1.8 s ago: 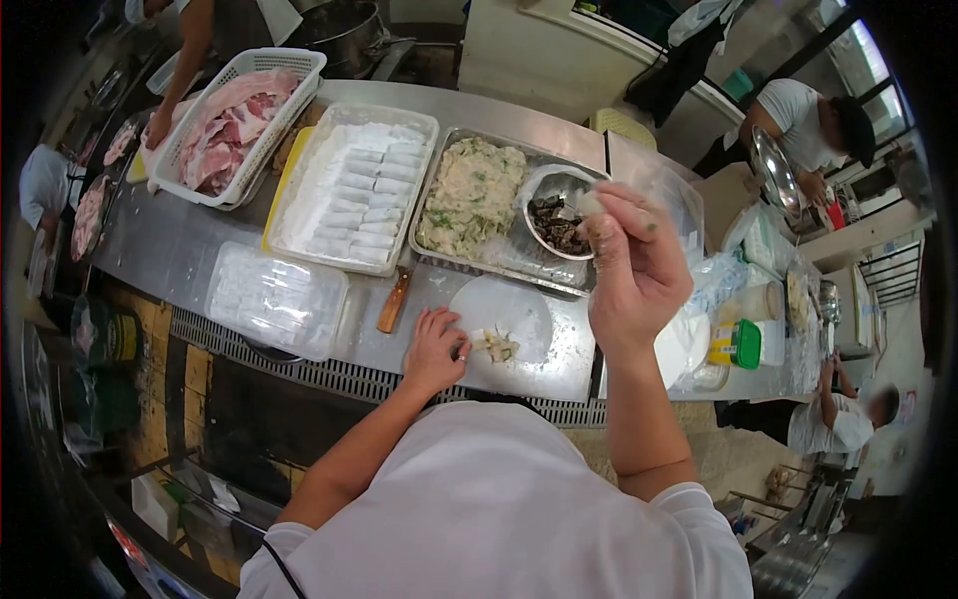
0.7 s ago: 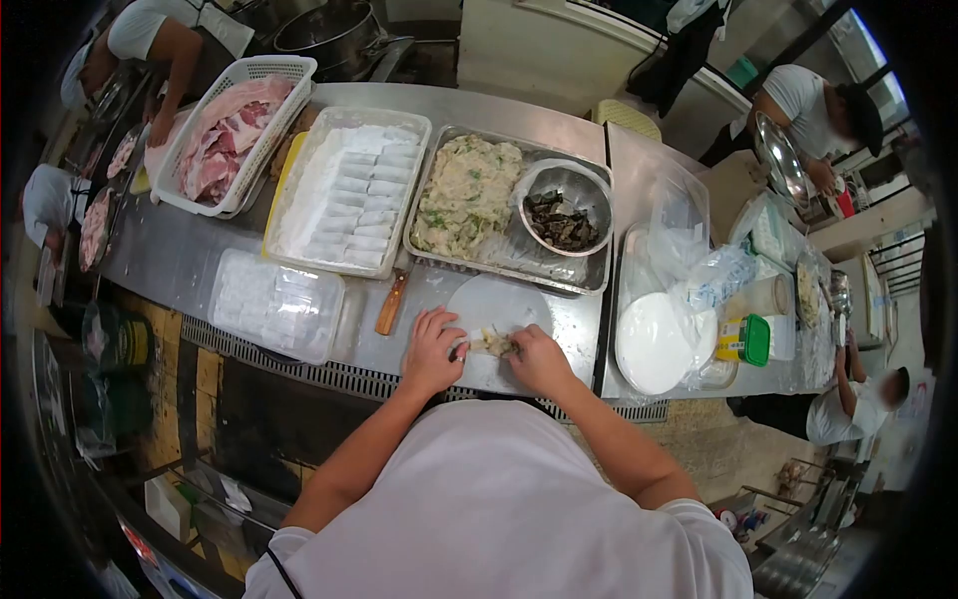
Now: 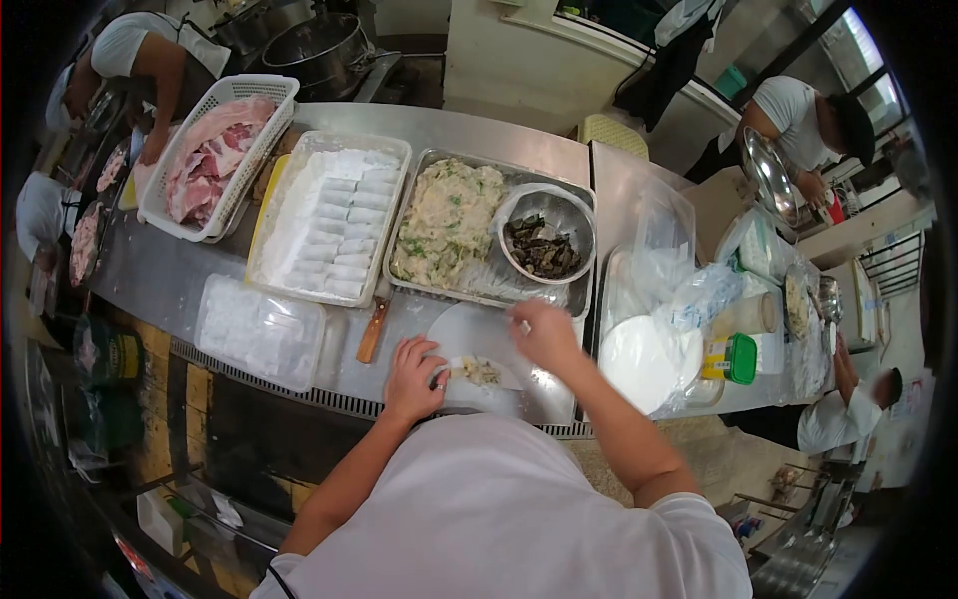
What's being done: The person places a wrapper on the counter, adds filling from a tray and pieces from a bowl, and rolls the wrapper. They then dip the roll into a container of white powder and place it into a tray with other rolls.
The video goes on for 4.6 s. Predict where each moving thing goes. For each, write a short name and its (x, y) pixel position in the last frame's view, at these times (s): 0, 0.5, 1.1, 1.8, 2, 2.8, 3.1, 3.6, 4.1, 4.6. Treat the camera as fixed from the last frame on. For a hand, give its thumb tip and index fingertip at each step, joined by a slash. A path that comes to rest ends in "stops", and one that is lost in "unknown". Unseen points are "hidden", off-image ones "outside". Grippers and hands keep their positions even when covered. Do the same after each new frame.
dark food piece: hidden hidden hidden (538, 243) (529, 261) (491, 340) (476, 371) stops
left hand: (442, 375)/(442, 364) (443, 373)/(442, 363) (443, 374)/(442, 364) (443, 374)/(442, 365) (443, 374)/(442, 365) (442, 374)/(441, 364) (442, 373)/(441, 364) (439, 365)/(434, 345) (438, 357)/(431, 356) (442, 386)/(434, 388)
right hand: (516, 326)/(511, 317) (543, 246)/(539, 238) (534, 250)/(537, 241) (538, 249)/(540, 242) (535, 260)/(539, 252) (520, 303)/(518, 296) (485, 378)/(482, 372) (498, 374)/(500, 369) (508, 373)/(517, 375) (504, 377)/(508, 382)

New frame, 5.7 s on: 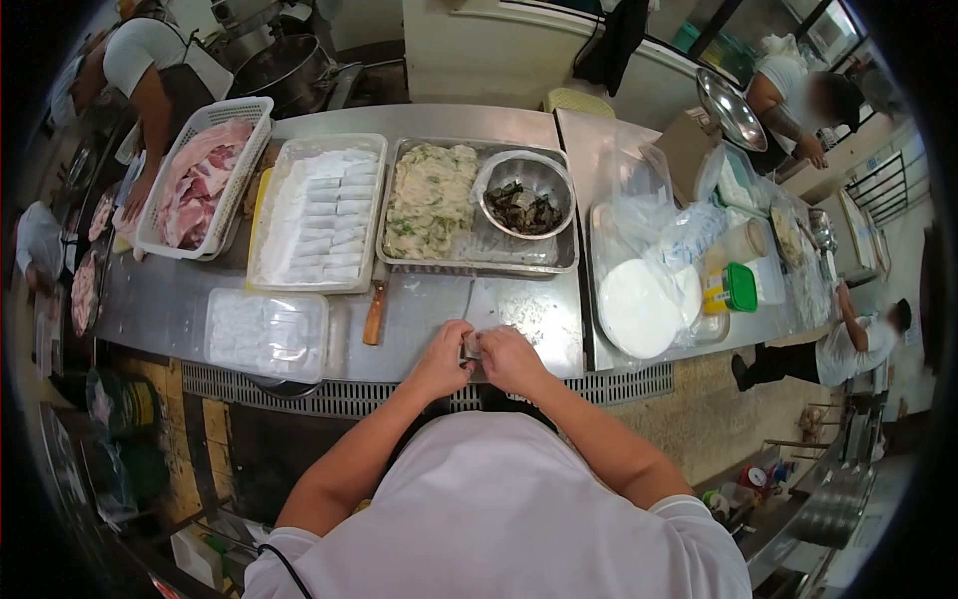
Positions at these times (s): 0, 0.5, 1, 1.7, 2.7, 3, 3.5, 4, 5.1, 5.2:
thin white wrapper with filling (spring roll): (473, 329) (482, 337) (490, 351) (489, 344) (497, 332) stops
left hand: (470, 364)/(471, 329) (471, 391)/(478, 342) (479, 378)/(484, 361) (480, 358)/(485, 346) (488, 349)/(494, 329) (489, 349)/(494, 328) (488, 350)/(494, 325) (487, 350)/(494, 328) (489, 340)/(494, 321) (489, 339)/(494, 322)
right hand: (486, 353)/(481, 349) (503, 375)/(494, 344) (497, 378)/(497, 363) (495, 363)/(494, 352) (519, 288)/(533, 264) (476, 288)/(483, 270) (443, 276)/(438, 256) (481, 293)/(467, 266) (498, 348)/(496, 326) (499, 343)/(497, 324)

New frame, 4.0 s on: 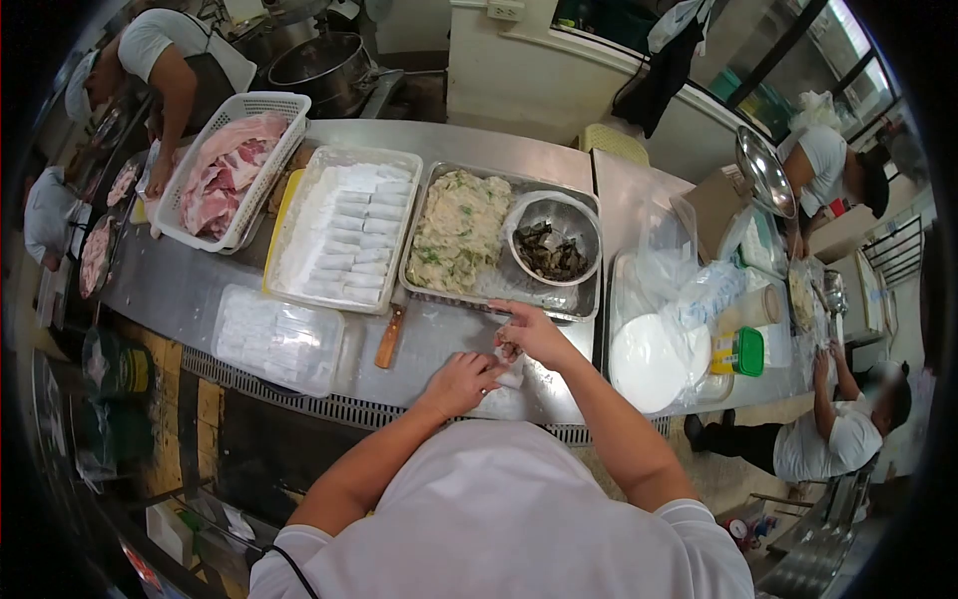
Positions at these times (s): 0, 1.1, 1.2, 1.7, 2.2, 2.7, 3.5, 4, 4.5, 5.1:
thin white wrapper with filling (spring roll): (509, 376) (505, 374) (503, 372) (505, 355) (498, 343) (442, 254) (356, 174) stops
left hand: (497, 388)/(506, 368) (499, 379)/(507, 362) (500, 379)/(508, 363) (500, 363)/(507, 348) (471, 364)/(466, 337) (448, 359)/(438, 335) (449, 358)/(439, 336) (452, 362)/(445, 339) (485, 386)/(489, 362) (531, 417)/(549, 398)
right hand: (500, 335)/(488, 305) (507, 388)/(508, 367) (509, 383)/(510, 365) (513, 365)/(516, 348) (506, 362)/(505, 334) (446, 265)/(438, 245) (367, 173)/(359, 169) (493, 349)/(489, 341) (541, 389)/(540, 378) (619, 403)/(624, 397)

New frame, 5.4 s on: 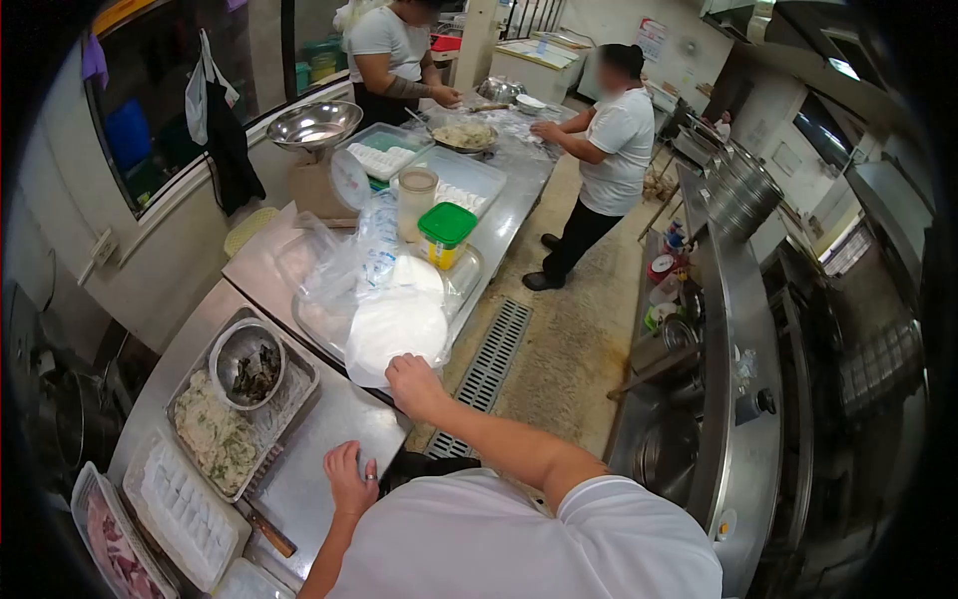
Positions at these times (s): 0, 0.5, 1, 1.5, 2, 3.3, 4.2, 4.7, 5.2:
thin round white wrapper: (392, 341) (336, 469) (311, 481) stops
left hand: (370, 464)/(355, 444) (340, 480)/(328, 451) (333, 518)/(326, 513) (326, 504)/(321, 516) (326, 504)/(307, 494) (323, 509)/(315, 503) stops
right hand: (396, 387)/(393, 380) (359, 469)/(348, 466) (353, 470)/(347, 467) (345, 465)/(349, 457) (351, 494)/(327, 486) (255, 453)/(249, 455) (248, 455)/(252, 453) (248, 462)/(254, 458) (255, 453)/(259, 460)

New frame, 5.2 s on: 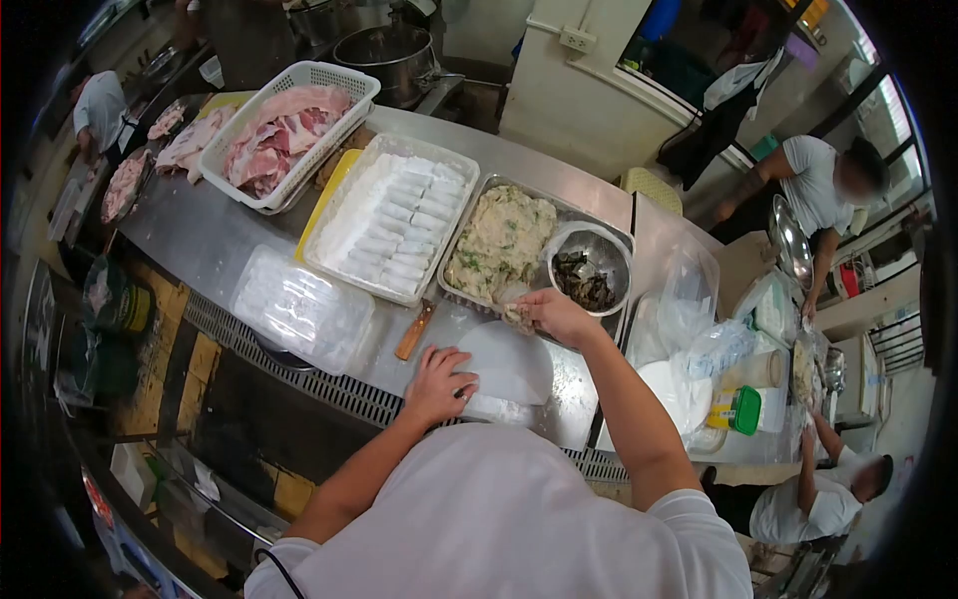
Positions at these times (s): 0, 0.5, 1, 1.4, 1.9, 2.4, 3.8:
lump of pale filling: (518, 313) (485, 385) (496, 385) stops
right hand: (514, 308)/(504, 310) (489, 393)/(490, 386) (513, 390)/(512, 388) (535, 386)/(530, 376) (612, 279)/(613, 272) (589, 285)/(587, 280) (501, 392)/(503, 388)

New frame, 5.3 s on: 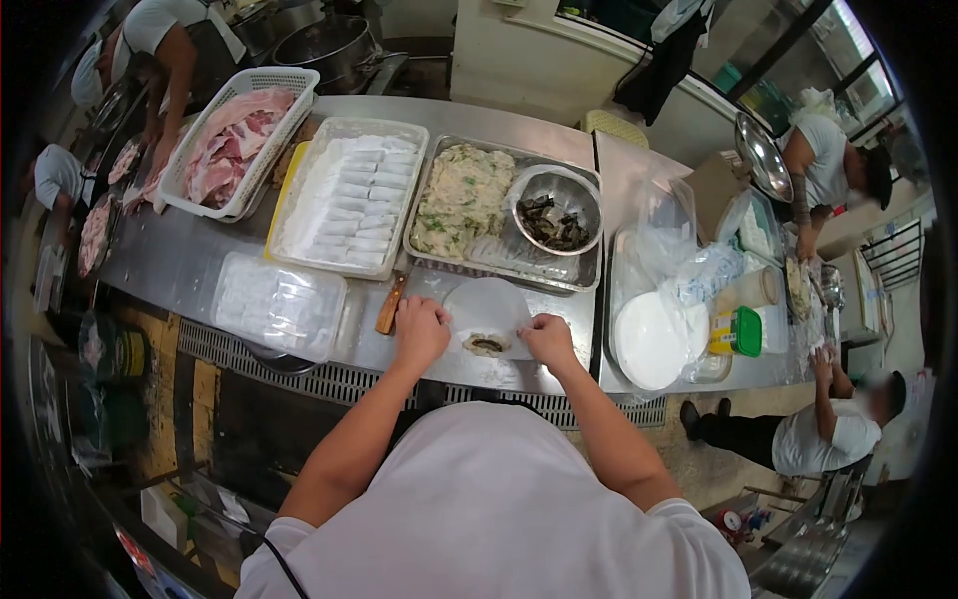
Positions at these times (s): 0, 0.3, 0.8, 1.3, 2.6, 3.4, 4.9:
thin round white wrapper: (486, 317) (483, 323) (482, 331) (479, 333) (483, 330) (480, 331) (482, 343)
left hand: (442, 321)/(439, 313) (443, 326)/(436, 326) (446, 354)/(442, 363) (447, 364)/(442, 366) (476, 366)/(477, 332) (472, 377)/(478, 327) (477, 357)/(478, 351)
right hand: (517, 333)/(528, 326) (513, 356)/(521, 355) (504, 368)/(511, 371) (507, 360)/(510, 361) (487, 362)/(489, 347) (510, 372)/(494, 344) (491, 366)/(492, 351)

